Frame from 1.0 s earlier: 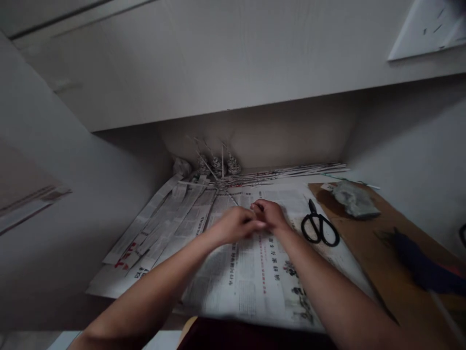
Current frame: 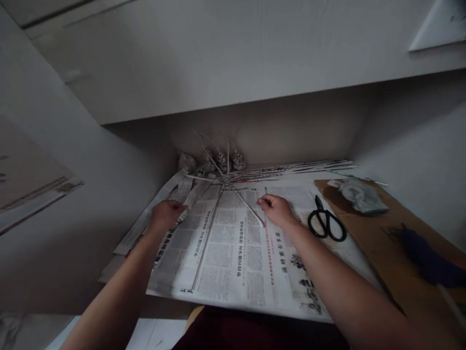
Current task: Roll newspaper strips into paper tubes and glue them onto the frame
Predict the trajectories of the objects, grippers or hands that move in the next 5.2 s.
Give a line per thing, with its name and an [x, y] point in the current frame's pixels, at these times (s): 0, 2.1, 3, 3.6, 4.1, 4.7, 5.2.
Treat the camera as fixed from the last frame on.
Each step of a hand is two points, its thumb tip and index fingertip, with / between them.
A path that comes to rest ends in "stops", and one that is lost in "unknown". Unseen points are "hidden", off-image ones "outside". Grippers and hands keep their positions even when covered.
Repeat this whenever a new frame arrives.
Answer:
long newspaper strip: [173, 222] [227, 252] [248, 235] [245, 236] [239, 237] [237, 238] [235, 239]
crumpled grey cloth: [362, 196] [362, 196] [362, 196] [344, 185] [346, 191] stops
right hand: [260, 200]/[259, 205] [267, 189]/[256, 195] [306, 184]/[307, 176] [347, 180]/[353, 182] [276, 179]/[273, 188] [258, 197]/[257, 202] [258, 197]/[254, 197]

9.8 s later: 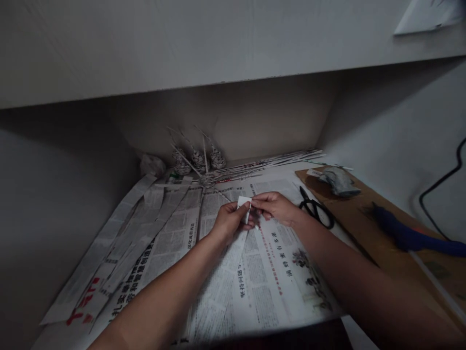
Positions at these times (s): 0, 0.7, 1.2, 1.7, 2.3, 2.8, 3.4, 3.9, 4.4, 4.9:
left hand: [253, 203]/[254, 208] [259, 209]/[256, 211] [257, 208]/[254, 211] [257, 209]/[254, 211] [258, 209]/[256, 210] [259, 212]/[255, 211] [260, 213]/[256, 210] [260, 212]/[259, 211] [255, 205]/[258, 209] [259, 210]/[259, 211]

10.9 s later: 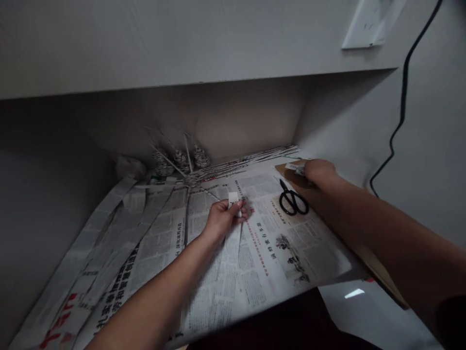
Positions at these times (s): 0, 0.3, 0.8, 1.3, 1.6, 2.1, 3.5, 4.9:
long newspaper strip: [230, 248] [230, 251] [229, 251] [230, 248] [231, 248] [231, 248] [236, 243] [237, 237]
left hand: [246, 201]/[246, 206] [248, 203]/[248, 207] [246, 203]/[247, 207] [248, 204]/[250, 209] [250, 205]/[251, 210] [252, 207]/[253, 211] [255, 211]/[257, 217] [253, 210]/[256, 216]
right hand: [302, 171]/[307, 170] [297, 166]/[304, 161] [236, 199]/[237, 207] [236, 197]/[239, 202] [236, 197]/[240, 202] [237, 200]/[238, 204] [238, 199]/[243, 202] [240, 197]/[240, 200]

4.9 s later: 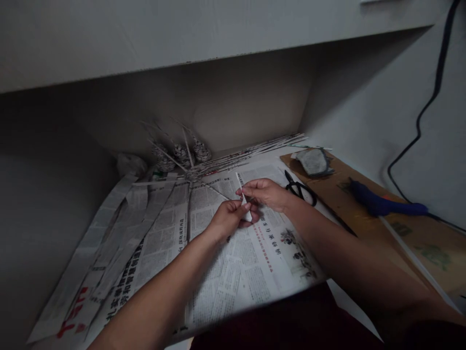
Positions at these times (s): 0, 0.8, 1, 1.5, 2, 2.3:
long newspaper strip: [239, 233] [234, 224] [234, 222] [244, 220] [248, 218] [249, 218]
left hand: [255, 204]/[259, 211] [241, 192]/[246, 195] [239, 191]/[243, 192] [252, 201]/[257, 205] [258, 208]/[261, 213] [259, 209]/[262, 217]

